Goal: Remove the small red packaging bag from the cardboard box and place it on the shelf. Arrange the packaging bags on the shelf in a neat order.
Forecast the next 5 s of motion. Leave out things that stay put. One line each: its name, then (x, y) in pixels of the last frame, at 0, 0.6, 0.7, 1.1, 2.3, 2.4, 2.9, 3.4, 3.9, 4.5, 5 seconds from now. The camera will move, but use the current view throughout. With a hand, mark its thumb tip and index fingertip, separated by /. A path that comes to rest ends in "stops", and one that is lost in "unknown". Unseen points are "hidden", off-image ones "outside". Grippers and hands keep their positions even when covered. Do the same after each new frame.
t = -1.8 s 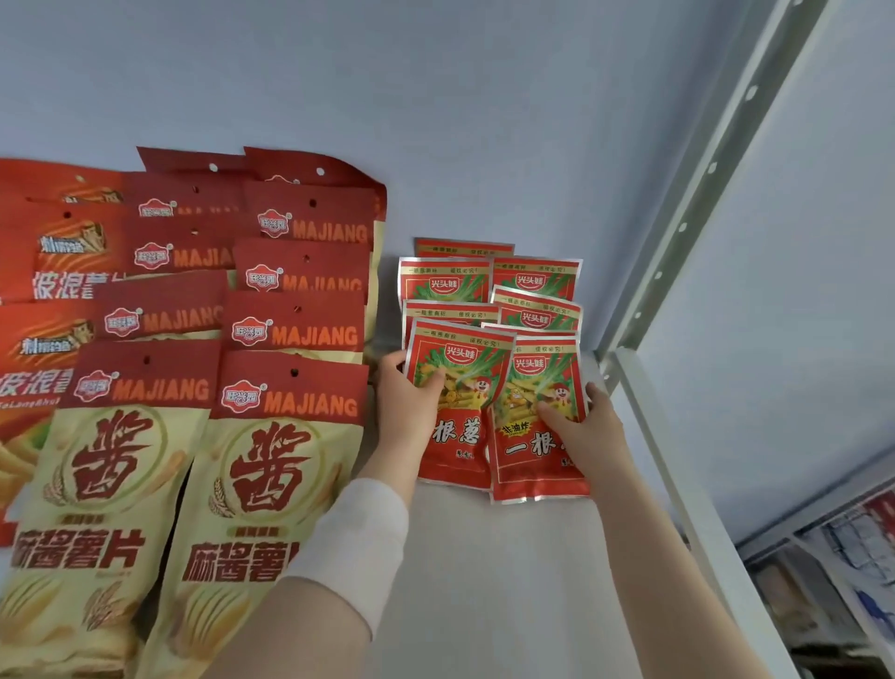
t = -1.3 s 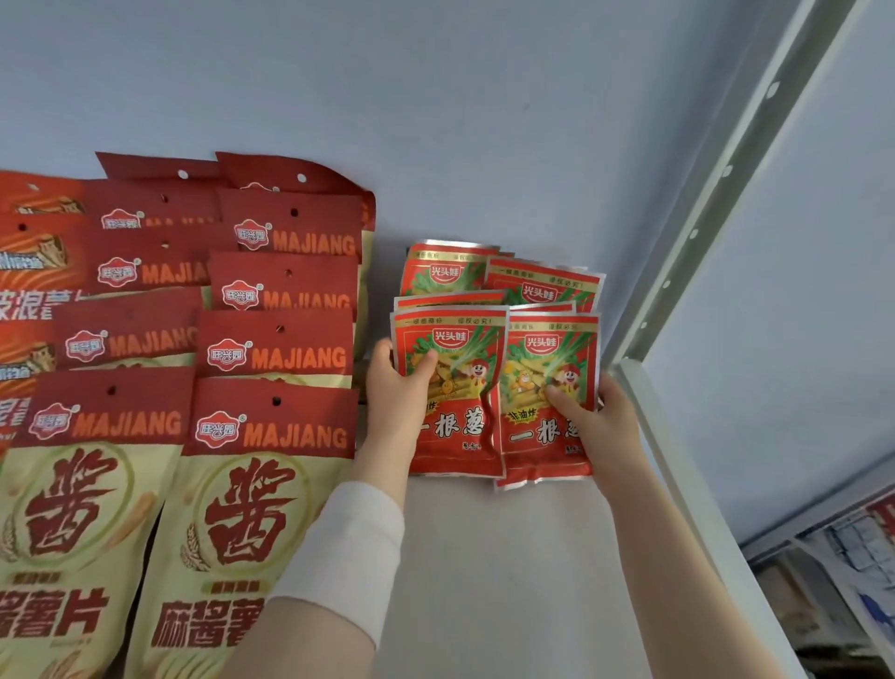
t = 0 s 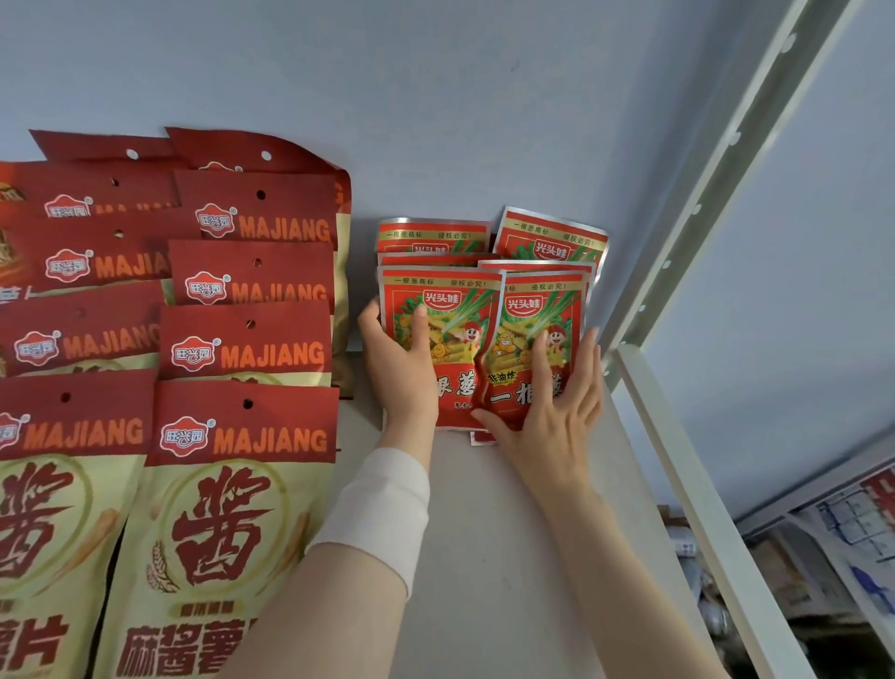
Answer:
small red and green snack packet: (439, 347) (433, 348) (438, 349) (435, 389) stops
small red and green snack packet: (531, 350) (535, 348) (535, 350) (538, 384) stops
cream and maroon Majiang chip bag: (35, 546) (35, 546) (35, 546) (35, 546) (35, 546) (49, 579) (120, 537) (94, 451) (111, 433) (90, 404) (97, 397)
cream and maroon Majiang chip bag: (224, 557) (224, 557) (224, 557) (224, 557) (224, 557) (227, 581) (279, 509) (280, 432) (256, 450) (266, 412) (266, 409)
left hand: (418, 303)/(387, 298) (438, 310)/(356, 285) (446, 313)/(365, 278) (442, 319)/(398, 256) outside outside (51, 448)/(26, 421) (13, 371)/outside (34, 348)/(24, 351) (55, 340)/(14, 321) (95, 368)/(36, 342)
right hand: (473, 397)/(545, 332) (475, 394)/(557, 335) (472, 400)/(557, 337) (471, 414)/(549, 340) outside/(298, 607) outside/(332, 586) (219, 544)/(321, 501) (223, 472)/(332, 439) (218, 488)/(279, 431) (142, 504)/(277, 430) (187, 490)/(276, 421)

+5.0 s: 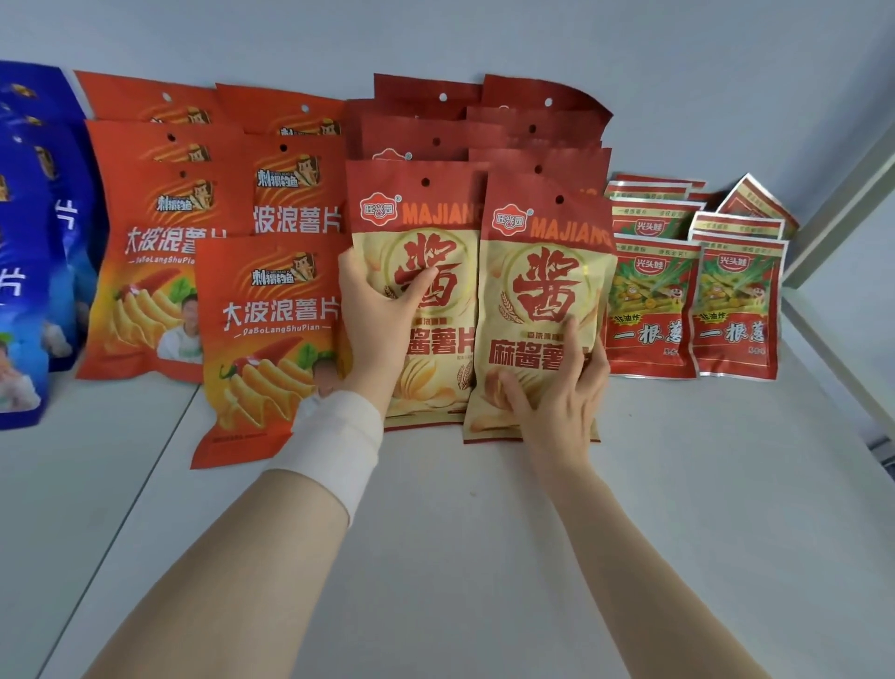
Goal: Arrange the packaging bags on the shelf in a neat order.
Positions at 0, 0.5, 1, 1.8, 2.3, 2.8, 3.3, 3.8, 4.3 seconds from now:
orange wavy chip bag: (159, 273) (159, 273) (159, 273) (173, 273) (180, 254) (185, 248) (171, 235) (165, 237) (145, 246)
orange wavy chip bag: (266, 347) (266, 347) (266, 347) (275, 347) (287, 260) (277, 227) (264, 238) (273, 243) (180, 311)
left hand: (431, 264)/(375, 245) (421, 266)/(342, 205) (158, 290)/(163, 257) (172, 250)/(102, 209) (138, 210)/(109, 188) (124, 191)/(117, 190) (112, 184)/(102, 183) (126, 194)/(81, 145) outside
right hand: (495, 363)/(568, 312) (502, 359)/(548, 308) (284, 316)/(299, 287) (257, 343)/(350, 296) (293, 266)/(335, 242) (300, 245)/(305, 228) (243, 282)/(304, 237) (258, 288)/(305, 256) (29, 264)/(68, 225)

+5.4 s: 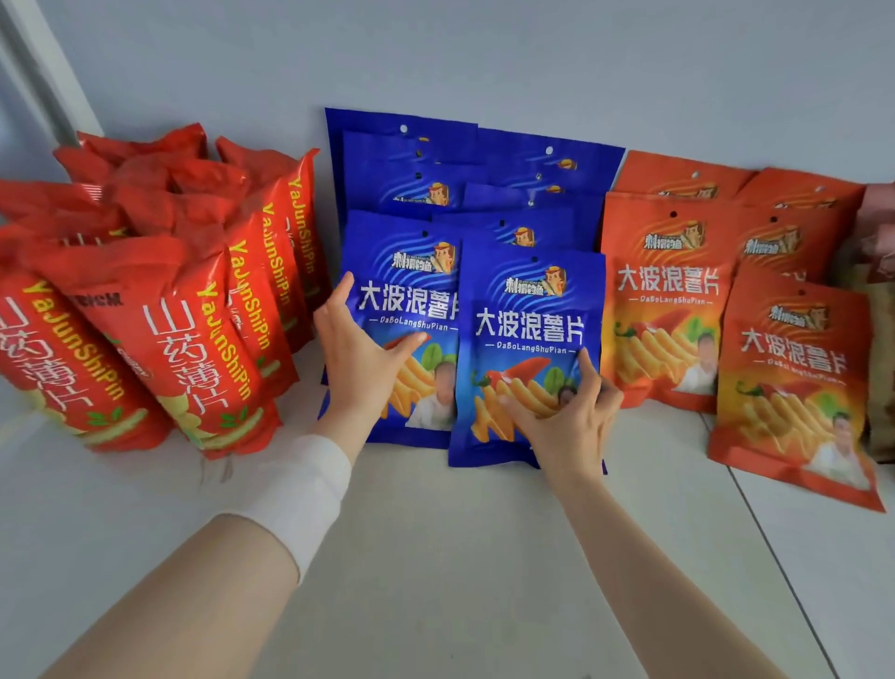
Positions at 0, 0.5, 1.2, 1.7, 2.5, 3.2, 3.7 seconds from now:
blue wavy chip bag: (399, 329) (408, 299) (408, 298) (404, 340) stops
blue wavy chip bag: (529, 353) (535, 328) (537, 320) (526, 355) stops
red yam chip bag: (59, 350) (59, 350) (59, 350) (59, 350) (59, 350) (70, 337) (80, 326)
red yam chip bag: (175, 347) (175, 347) (175, 347) (175, 347) (175, 347) (219, 343) (227, 333)
left hand: (422, 336)/(348, 277) (429, 307)/(351, 248) (434, 305)/(390, 260) (416, 265)/(421, 243) outside (87, 366)/(35, 308) (86, 362)/(48, 297)
right hand: (494, 395)/(581, 348) (493, 370)/(591, 333) (502, 355)/(552, 329) (508, 332)/(537, 286) (80, 243)/(176, 153) (182, 407)/(280, 353) (189, 407)/(281, 367)

